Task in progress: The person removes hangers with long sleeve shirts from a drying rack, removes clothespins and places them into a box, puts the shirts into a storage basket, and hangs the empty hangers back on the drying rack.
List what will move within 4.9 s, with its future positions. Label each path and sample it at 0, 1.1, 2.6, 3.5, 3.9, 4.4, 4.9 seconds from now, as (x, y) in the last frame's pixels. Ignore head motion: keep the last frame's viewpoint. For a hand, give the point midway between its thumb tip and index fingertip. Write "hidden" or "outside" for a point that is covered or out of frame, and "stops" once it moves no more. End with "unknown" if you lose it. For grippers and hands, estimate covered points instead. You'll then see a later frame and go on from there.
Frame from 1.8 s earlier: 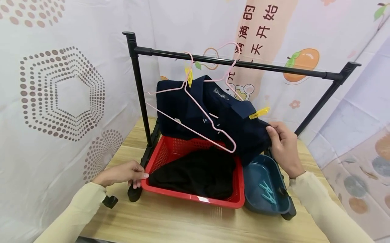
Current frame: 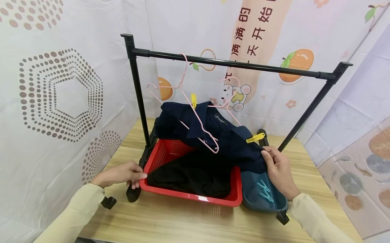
navy long sleeve shirt: (210, 135) (198, 149) (198, 157) stops
pink wire hanger: (225, 107) (192, 125) (190, 148) stops
yellow clothespin: (255, 138) (229, 149) (227, 166) stops
yellow clothespin: (194, 101) (161, 126) (160, 154) stops
left hand: (140, 182) (140, 182) (144, 164) stops
right hand: (262, 153) (237, 163) (236, 177) (231, 172) (229, 170) (229, 167) (232, 167)

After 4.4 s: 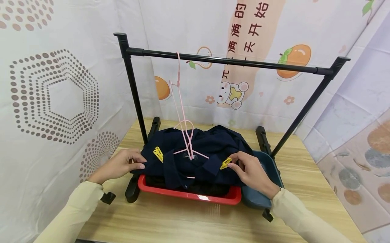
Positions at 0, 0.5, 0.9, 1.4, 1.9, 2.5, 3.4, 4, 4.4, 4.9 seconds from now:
yellow clothespin: (226, 163) (227, 165) (231, 163) (232, 160) (238, 159) (247, 157) (257, 157) (265, 159) (269, 160) (270, 164)
right hand: (228, 165) (230, 166) (236, 163) (237, 161) (243, 159) (252, 158) (264, 158) (270, 160) (275, 161) (276, 163)

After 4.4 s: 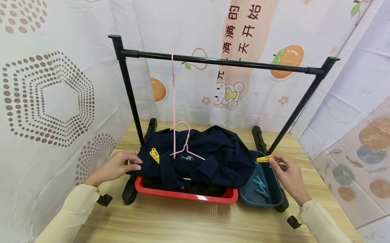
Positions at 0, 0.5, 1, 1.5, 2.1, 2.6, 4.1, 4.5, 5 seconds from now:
yellow clothespin: (264, 159) (266, 163) (263, 167) (260, 169) (258, 173) (257, 176) hidden hidden hidden
right hand: (270, 159) (272, 162) (267, 168) (262, 170) (258, 174) (257, 178) (257, 161) (249, 162) (240, 164)

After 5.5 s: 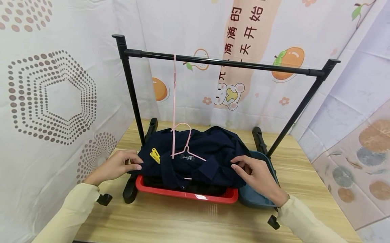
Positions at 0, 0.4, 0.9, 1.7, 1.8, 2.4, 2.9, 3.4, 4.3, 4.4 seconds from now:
navy long sleeve shirt: (195, 157) (195, 157) (195, 157) (196, 157) (196, 157) (195, 152) (196, 149) (201, 150) stops
right hand: (232, 166) (225, 169) (216, 171) (202, 170) (201, 170) (188, 167) (174, 166) (165, 161) (151, 159) (150, 161)

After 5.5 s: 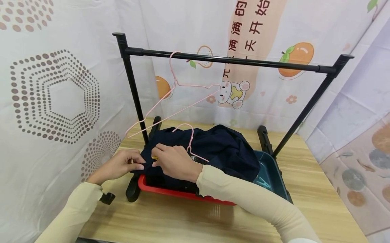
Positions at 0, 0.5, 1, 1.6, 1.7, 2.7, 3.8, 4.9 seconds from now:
navy long sleeve shirt: (202, 153) (201, 154) (202, 152) (206, 152) (207, 152) (199, 138) (197, 161) (199, 157)
yellow clothespin: (154, 158) (152, 160) (156, 156) (164, 156) (166, 155) (181, 153) (200, 149) (219, 152)
right hand: (150, 162) (148, 163) (150, 160) (158, 159) (160, 159) (177, 155) (200, 150) (220, 152)

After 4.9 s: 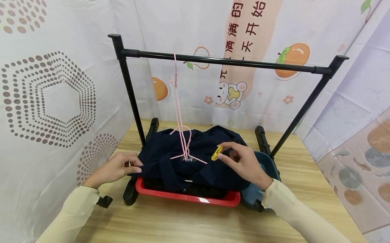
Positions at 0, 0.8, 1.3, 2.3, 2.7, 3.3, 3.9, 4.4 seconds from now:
yellow clothespin: (217, 153) (227, 154) (234, 157) (249, 162) (256, 163) (264, 166) (263, 177) (262, 184)
right hand: (218, 154) (229, 154) (236, 157) (252, 162) (260, 163) (270, 165) (265, 175) (260, 184)

